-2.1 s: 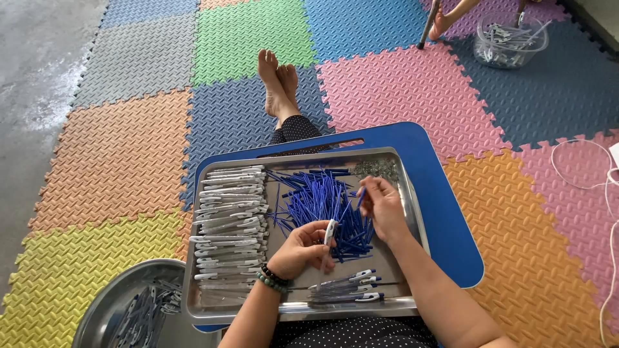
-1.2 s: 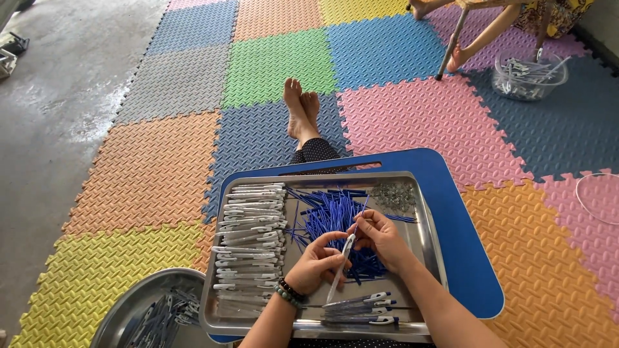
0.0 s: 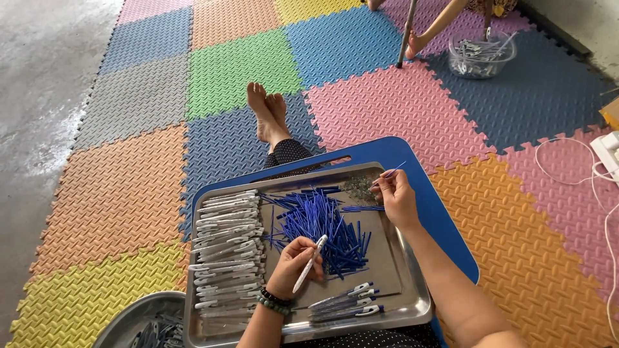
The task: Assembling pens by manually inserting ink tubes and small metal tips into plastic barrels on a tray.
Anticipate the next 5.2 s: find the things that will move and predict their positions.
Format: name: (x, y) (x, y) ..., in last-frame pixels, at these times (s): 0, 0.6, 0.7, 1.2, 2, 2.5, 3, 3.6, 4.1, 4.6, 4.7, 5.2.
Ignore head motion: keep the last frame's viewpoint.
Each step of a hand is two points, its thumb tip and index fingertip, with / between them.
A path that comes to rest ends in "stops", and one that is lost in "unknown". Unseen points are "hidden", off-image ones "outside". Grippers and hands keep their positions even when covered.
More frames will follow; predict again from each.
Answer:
white and clear pen barrel: (309, 263) (304, 255) (304, 254) (305, 253) (304, 249) (300, 252) (245, 278) hidden hidden hidden hidden hidden
white and clear pen barrel: (341, 295) (341, 295) (341, 295) (341, 295) (341, 295) (341, 295) (341, 295) (341, 295) (343, 295) (343, 293) (346, 298) (331, 267)
left hand: (309, 250)/(313, 246) (307, 240)/(311, 243) (306, 239)/(311, 243) (307, 239)/(312, 243) (305, 236)/(309, 240) (303, 238)/(307, 243) (236, 273)/(232, 267) (228, 296)/(217, 306) (331, 314)/(331, 299) (332, 310)/(332, 297) (333, 308)/(331, 302) (326, 277)/(333, 263)

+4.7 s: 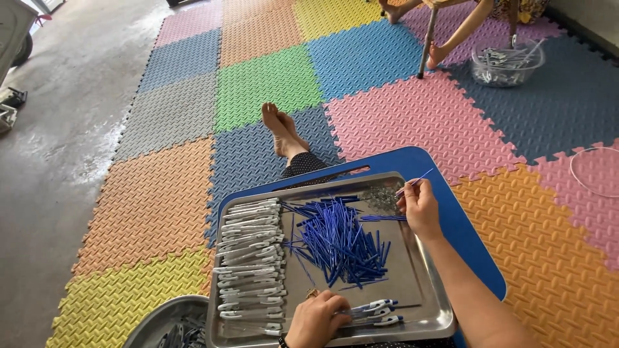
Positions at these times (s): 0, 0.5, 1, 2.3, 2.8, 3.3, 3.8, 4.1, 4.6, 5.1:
white and clear pen barrel: (360, 308) (344, 276) (321, 257) (319, 254) stops
left hand: (347, 319)/(345, 312) (339, 286)/(347, 272) (329, 263)/(327, 255) (326, 261)/(324, 250) stops

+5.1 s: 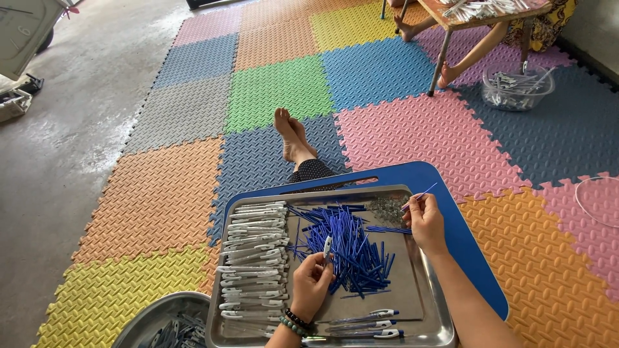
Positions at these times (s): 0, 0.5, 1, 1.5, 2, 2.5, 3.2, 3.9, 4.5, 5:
blue ink tube: (420, 195) (417, 191) (364, 216) (366, 223) (350, 245) (348, 248) (356, 235) (380, 209) (395, 213) (351, 233)
white and clear pen barrel: (326, 257) (332, 257) (331, 260) (328, 262) (326, 259) (327, 259) (328, 268) (348, 287) (336, 289) (336, 282)
left hand: (332, 267)/(331, 257) (338, 268)/(329, 247) (331, 259)/(326, 240) (327, 260)/(325, 243) (325, 263)/(320, 244) (328, 264)/(320, 246) (326, 264)/(322, 247) (350, 291)/(356, 272) (336, 291)/(342, 257) (334, 278)/(335, 251)
right hand: (411, 200)/(411, 200) (409, 197)/(408, 198) (352, 230)/(350, 224) (345, 232)/(346, 225) (329, 252)/(332, 248) (327, 254)/(330, 251) (344, 248)/(340, 229) (375, 213)/(363, 215) (393, 209)/(382, 212) (338, 243)/(337, 248)

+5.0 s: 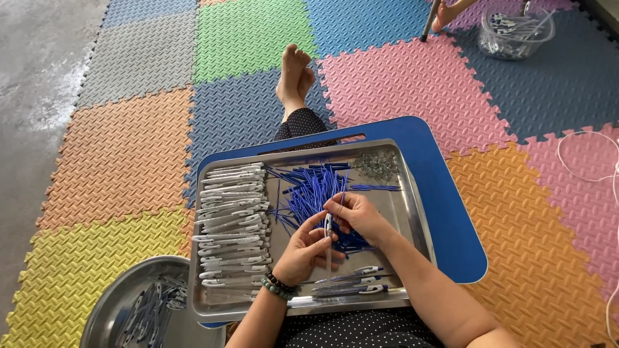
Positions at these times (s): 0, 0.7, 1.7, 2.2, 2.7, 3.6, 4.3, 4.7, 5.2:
blue ink tube: (343, 193) (346, 192) (396, 151) (357, 194) (393, 176) (409, 175) (410, 173) (415, 175) (356, 202)
white and clear pen barrel: (328, 242) (309, 245) (314, 245) hidden hidden hidden hidden hidden hidden
white and clear pen barrel: (348, 275) (348, 275) (348, 275) (348, 275) (348, 275) (356, 265) (317, 214) (312, 219) (314, 221)
left hand: (326, 239)/(327, 212) (311, 228)/(319, 224) (317, 228)/(323, 227) (269, 209)/(255, 187) (252, 227)/(252, 212) (336, 274)/(344, 263) (324, 217)/(331, 209) (314, 218)/(308, 199) (314, 222)/(310, 202)
right hand: (330, 204)/(329, 209) (331, 204)/(335, 203) (383, 157)/(383, 158) (351, 202)/(350, 199) (380, 189)/(378, 188) (391, 184)/(386, 185) (391, 181)/(388, 181) (396, 181)/(396, 183) (330, 209)/(333, 205)

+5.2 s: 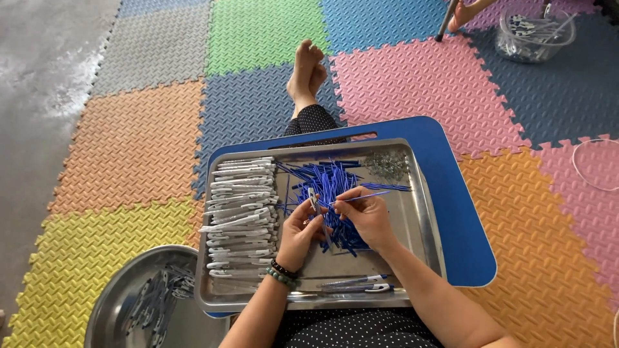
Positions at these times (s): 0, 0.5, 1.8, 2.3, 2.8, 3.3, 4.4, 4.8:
blue ink tube: (362, 197) (352, 203) (354, 195) (365, 189) (357, 193) (348, 190) (376, 174) (364, 178)
white and clear pen barrel: (318, 215) (326, 218) (337, 237) (343, 245) (338, 240) (340, 237) (311, 242) (304, 239)
left hand: (318, 215)/(315, 195) (325, 222)/(318, 199) (337, 241)/(340, 217) (342, 254)/(350, 232) (340, 246)/(341, 206) (338, 243)/(340, 205) (311, 225)/(315, 225) (306, 222)/(309, 220)
right hand: (335, 204)/(338, 199) (326, 211)/(328, 205) (340, 204)/(343, 208) (377, 176)/(364, 177) (359, 191)/(352, 190) (346, 204)/(340, 204) (374, 176)/(370, 172) (359, 181)/(353, 181)

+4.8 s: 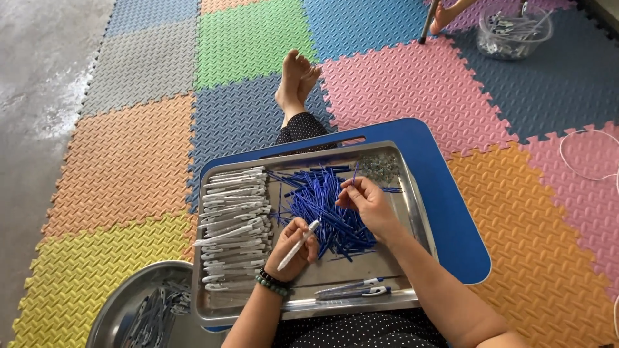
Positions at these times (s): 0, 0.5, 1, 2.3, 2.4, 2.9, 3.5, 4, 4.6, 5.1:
blue ink tube: (353, 182) (309, 238) hidden hidden hidden hidden hidden hidden hidden hidden
white and clear pen barrel: (298, 245) (229, 236) hidden hidden hidden hidden hidden hidden hidden hidden
white and clear pen barrel: (349, 286) (349, 286) (349, 286) (349, 286) (349, 286) (348, 281) (329, 271) (315, 225) stops
left hand: (299, 229)/(303, 227) (228, 232)/(202, 212) (234, 256)/(244, 247) (190, 210)/(201, 193) (180, 213)/(193, 194) (187, 225)/(196, 205) (314, 266)/(321, 255) (310, 223)/(311, 205) (313, 230)/(314, 212) (313, 231)/(311, 214)
right hand: (348, 184)/(343, 185) (314, 244)/(317, 237) (312, 244)/(317, 238) (387, 187)/(390, 184) (381, 207)/(383, 204) (362, 287)/(363, 276) (343, 269)/(342, 263) (342, 180)/(331, 196) (317, 216)/(320, 209) (315, 220)/(319, 215)

